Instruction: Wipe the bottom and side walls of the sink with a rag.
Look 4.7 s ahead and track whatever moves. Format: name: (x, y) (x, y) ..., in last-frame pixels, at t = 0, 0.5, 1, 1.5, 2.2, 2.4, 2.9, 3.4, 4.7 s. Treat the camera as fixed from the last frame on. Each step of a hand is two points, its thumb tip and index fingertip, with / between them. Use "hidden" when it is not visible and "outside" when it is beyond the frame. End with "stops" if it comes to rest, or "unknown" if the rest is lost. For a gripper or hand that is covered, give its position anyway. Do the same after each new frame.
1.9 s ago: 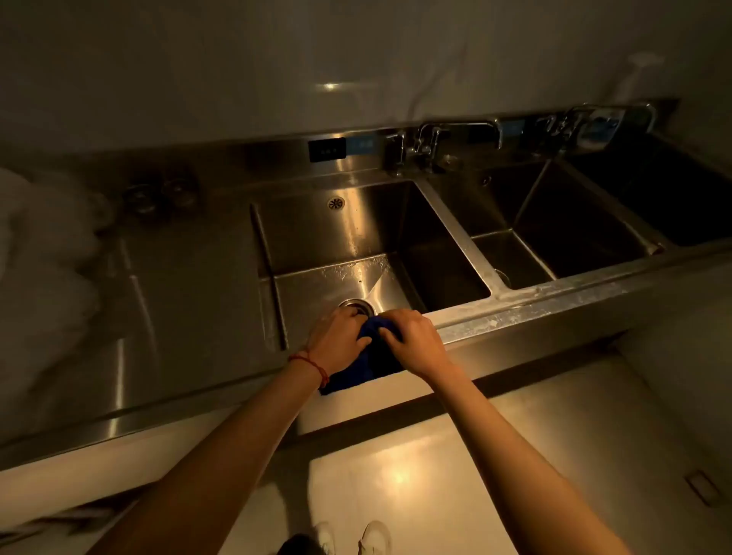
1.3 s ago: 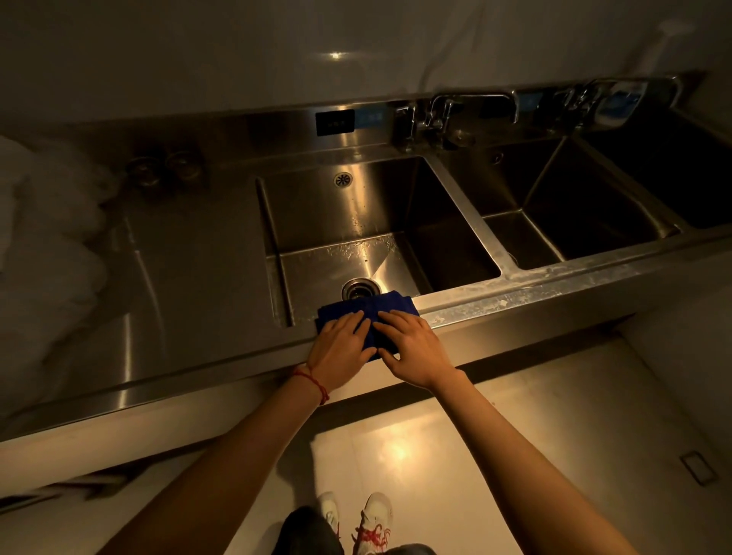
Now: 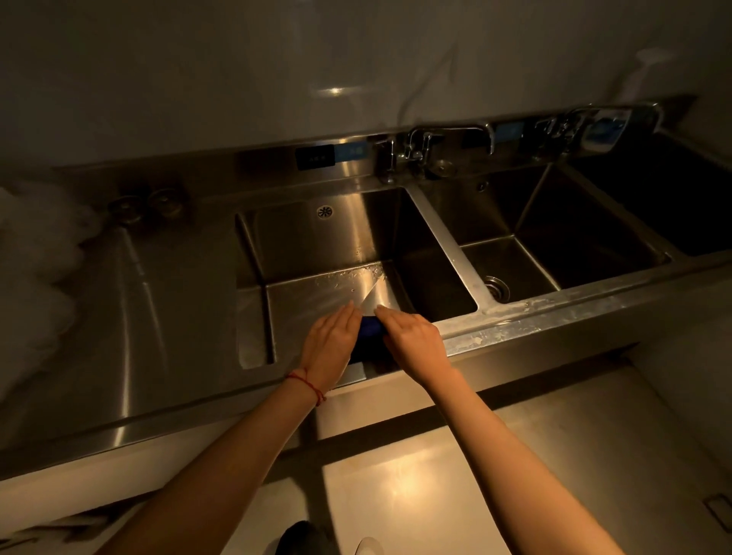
blue rag: (368, 336) (416, 289) (454, 239) (487, 227) (545, 219) (545, 230) (539, 237) (533, 252) (505, 295)
left hand: (342, 362)/(352, 321) (387, 296)/(404, 265) (433, 241)/(449, 213) (467, 223)/(487, 199) (523, 231)/(537, 203) (533, 234)/(542, 207) (528, 237)/(542, 220) (514, 256)/(530, 238) (500, 281)/(504, 282)
right hand: (385, 336)/(379, 311) (439, 286)/(435, 257) (475, 234)/(477, 207) (510, 222)/(516, 195) (556, 212)/(562, 193) (555, 216)/(558, 198) (548, 233)/(557, 215) (560, 246)/(572, 240) (566, 255)/(582, 255)

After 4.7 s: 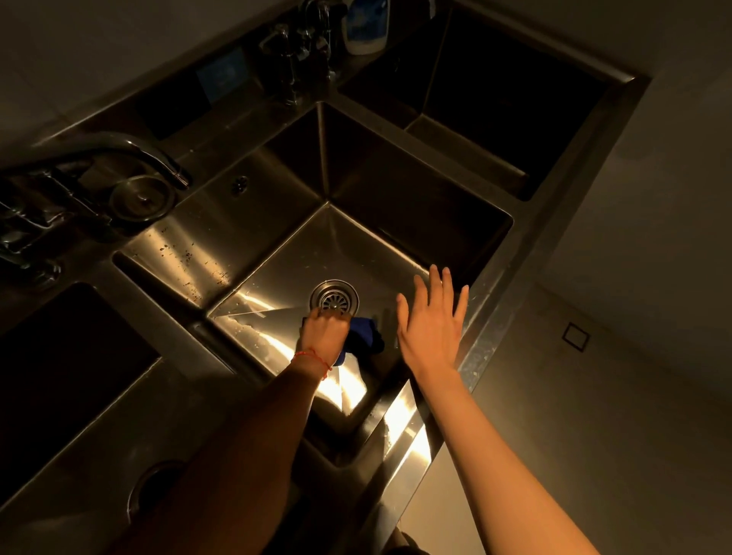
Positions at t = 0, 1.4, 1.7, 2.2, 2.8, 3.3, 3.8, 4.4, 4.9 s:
blue rag: (352, 339) (342, 332) (346, 331) (349, 331) (361, 333) (345, 349) (336, 345) (331, 342) (327, 344)
left hand: (338, 325)/(343, 316) (335, 338)/(328, 322) (332, 331)/(332, 318) (336, 320)/(335, 301) (351, 327)/(345, 311) (327, 341)/(328, 338) (321, 333)/(317, 326) (343, 339)/(329, 325) (342, 356)/(340, 335)

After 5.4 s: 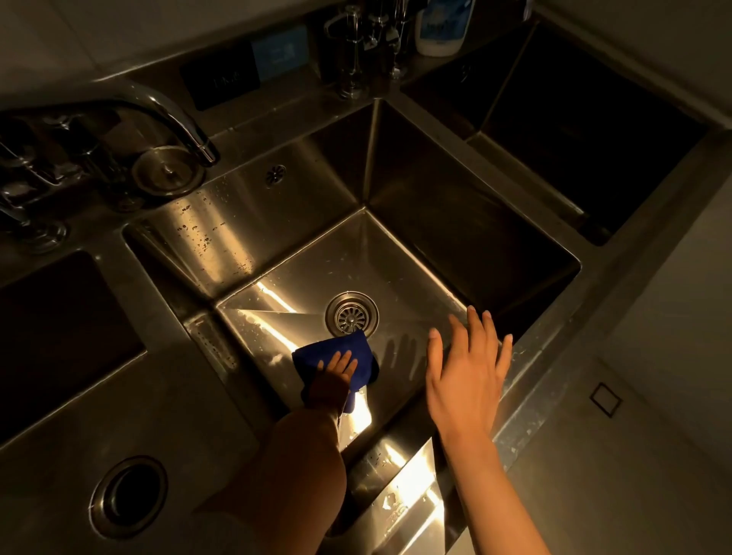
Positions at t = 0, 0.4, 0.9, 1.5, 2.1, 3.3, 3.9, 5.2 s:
blue rag: (335, 362) (324, 353) (311, 345) (305, 348) (302, 340) (304, 339) (303, 337) (294, 325)
left hand: (346, 386)/(352, 355) (336, 364)/(340, 338) (325, 356)/(326, 330) (330, 367)/(322, 338) (324, 356)/(316, 329) (325, 359)/(319, 328) (325, 356)/(320, 328) (309, 346)/(311, 312)

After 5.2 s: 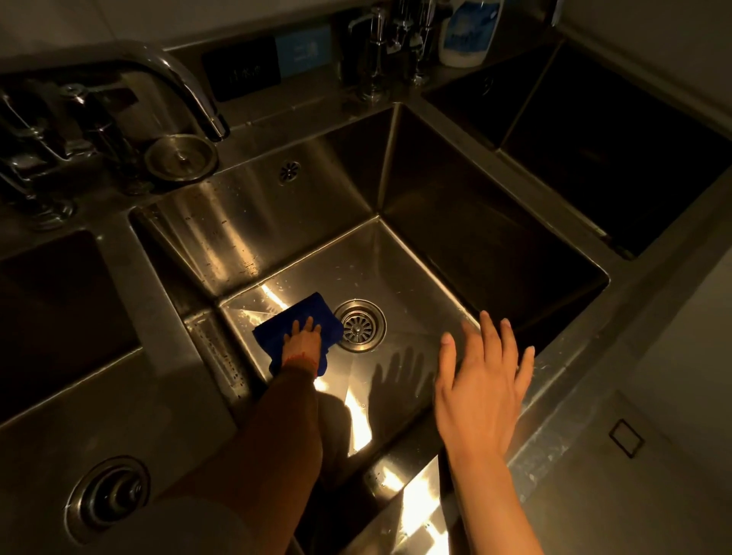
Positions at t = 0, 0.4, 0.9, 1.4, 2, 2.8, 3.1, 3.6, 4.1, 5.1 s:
blue rag: (297, 330) (301, 342) (302, 345) (309, 355) (306, 345) (299, 331) (298, 326) (298, 324) (300, 315) (297, 322)
left hand: (311, 352)/(316, 318) (322, 361)/(320, 331) (321, 366)/(320, 335) (331, 375)/(329, 344) (320, 365)/(312, 336) (311, 345)/(310, 318) (300, 345)/(313, 318) (302, 390)/(301, 358) (302, 329)/(302, 303) (298, 337)/(299, 314)

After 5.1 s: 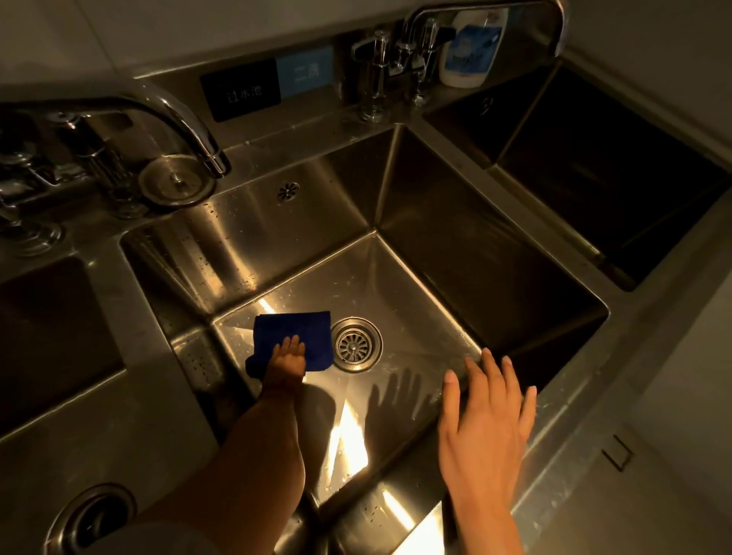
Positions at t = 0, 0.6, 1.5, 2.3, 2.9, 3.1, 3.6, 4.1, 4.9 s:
blue rag: (292, 342) (292, 343) (293, 335) (292, 339) (292, 338) (294, 331) (294, 335) (299, 327) (301, 325)
left hand: (292, 358)/(294, 333) (297, 365)/(300, 337) (294, 359)/(304, 327) (290, 364)/(300, 334) (290, 364)/(299, 334) (295, 355)/(301, 326) (295, 359)/(303, 329) (291, 351)/(309, 327) (316, 345)/(307, 316)

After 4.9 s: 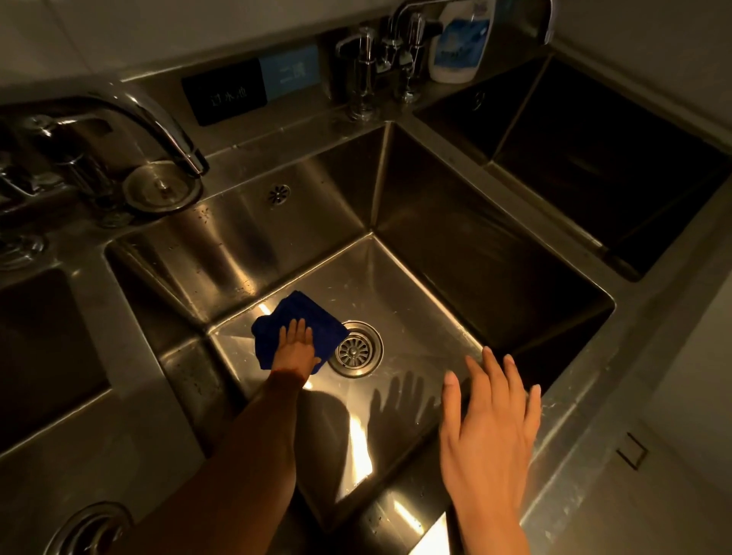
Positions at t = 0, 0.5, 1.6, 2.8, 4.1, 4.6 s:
blue rag: (299, 331) (316, 314) (302, 317) (314, 306) (314, 306) (300, 316)
left hand: (315, 351)/(304, 321) (329, 335)/(330, 304) (309, 341)/(312, 310) (325, 321)/(329, 296) (326, 318)/(329, 295) (314, 329)/(316, 305)

